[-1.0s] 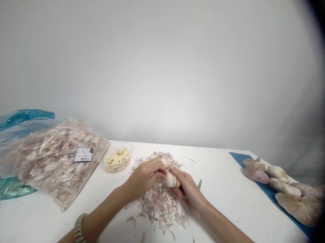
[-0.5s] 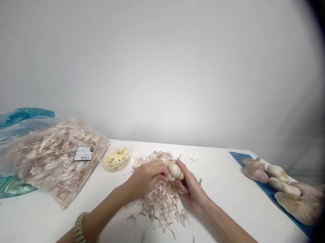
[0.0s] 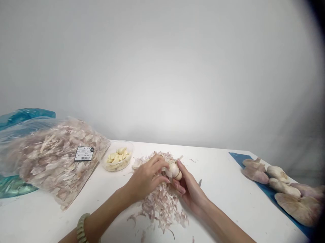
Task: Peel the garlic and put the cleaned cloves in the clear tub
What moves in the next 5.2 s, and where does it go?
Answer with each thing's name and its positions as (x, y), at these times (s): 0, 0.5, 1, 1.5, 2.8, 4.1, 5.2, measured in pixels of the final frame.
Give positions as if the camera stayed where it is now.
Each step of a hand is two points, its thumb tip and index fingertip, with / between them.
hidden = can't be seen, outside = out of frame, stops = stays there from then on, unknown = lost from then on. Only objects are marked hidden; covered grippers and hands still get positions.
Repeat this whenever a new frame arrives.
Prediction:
white garlic bulb with stem: (174, 171) (174, 169) (176, 170) (179, 167) (175, 169) (171, 167) (172, 167)
left hand: (168, 178)/(170, 171) (166, 175)/(166, 182) (168, 177)/(168, 182) (170, 175)/(170, 169) (164, 172)/(167, 177) (160, 160)/(157, 172) (164, 166)/(163, 159)
right hand: (177, 160)/(171, 175) (179, 160)/(175, 181) (180, 161)/(174, 186) (184, 158)/(176, 178) (181, 161)/(176, 186) (169, 173)/(169, 168) (170, 172)/(171, 161)

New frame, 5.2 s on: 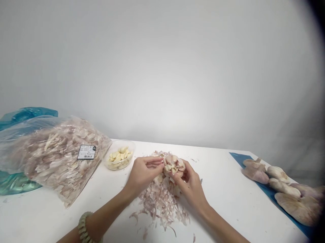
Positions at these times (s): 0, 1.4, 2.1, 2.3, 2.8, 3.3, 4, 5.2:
left hand: (165, 165)/(164, 159) (168, 169)/(166, 159) (165, 171)/(165, 161) (165, 170)/(165, 161) (163, 171)/(165, 162) (167, 166)/(165, 158) (164, 164)/(163, 159) (159, 169)/(162, 164)
right hand: (172, 171)/(172, 160) (172, 175)/(172, 161) (172, 176)/(171, 162) (172, 176)/(171, 163) (172, 176)/(171, 163) (173, 172)/(171, 160) (172, 168)/(169, 162) (177, 166)/(167, 174)

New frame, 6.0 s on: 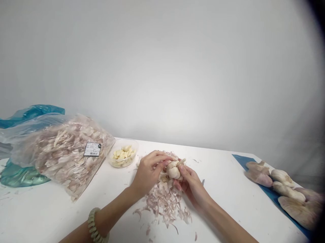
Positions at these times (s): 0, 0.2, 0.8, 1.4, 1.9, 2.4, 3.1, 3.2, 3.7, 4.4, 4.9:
white garlic bulb with stem: (174, 169) (175, 170) (176, 171) (182, 166) (182, 161) (175, 169) (176, 167) (176, 167) (175, 167) (172, 167) (170, 170)
left hand: (167, 161)/(175, 159) (166, 162)/(174, 160) (164, 164)/(170, 169) (163, 163)/(167, 170) (164, 164)/(170, 169) (175, 169)/(176, 154) (170, 165)/(173, 158) (169, 166)/(173, 159) (166, 166)/(170, 164) (166, 158)/(166, 155) (166, 161)/(168, 162)
right hand: (179, 164)/(172, 170) (180, 163)/(172, 168) (180, 162)/(174, 172) (189, 157)/(176, 161) (188, 157)/(183, 164) (174, 172)/(173, 172) (174, 171)/(172, 160) (174, 172)/(173, 160) (173, 172)/(174, 161) (172, 174)/(173, 162) (171, 177)/(171, 163)

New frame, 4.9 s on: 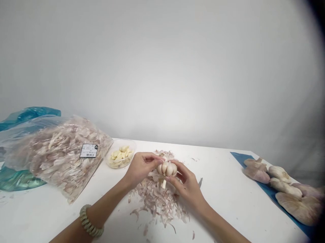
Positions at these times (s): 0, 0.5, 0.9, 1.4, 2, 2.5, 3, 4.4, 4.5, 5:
white garlic bulb with stem: (167, 169) (161, 179) (167, 168) (170, 170) (168, 165) (169, 164) (168, 161) (168, 164) stops
left hand: (163, 160)/(165, 161) (162, 156)/(160, 159) (160, 156)/(161, 149) (169, 172)/(173, 160) (166, 160)/(166, 155) (164, 155)/(170, 158) (162, 154)/(165, 154) (166, 160)/(166, 168) (167, 161)/(167, 166) (166, 160)/(168, 155)
right hand: (167, 177)/(168, 163) (165, 186)/(160, 169) (168, 174)/(169, 161) (168, 172)/(169, 164) (174, 166)/(173, 158) (177, 164)/(170, 160) (175, 163)/(169, 160) (172, 169)/(170, 159) (171, 169)/(168, 159) (176, 165)/(170, 155)

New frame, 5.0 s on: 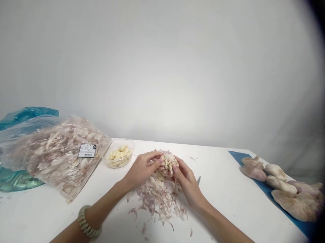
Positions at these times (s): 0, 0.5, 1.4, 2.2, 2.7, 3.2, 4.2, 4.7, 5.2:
left hand: (164, 159)/(167, 154) (162, 154)/(164, 155) (166, 164)/(166, 158) (163, 162)/(170, 167) (162, 161)/(170, 158) (160, 159)/(167, 158) (163, 158)/(166, 156) (162, 156)/(164, 154) (160, 156)/(163, 155)
right hand: (174, 164)/(168, 154) (176, 162)/(171, 157) (175, 165)/(170, 159) (175, 163)/(168, 158) (175, 164)/(168, 157) (176, 164)/(168, 157) (179, 161)/(172, 155) stops

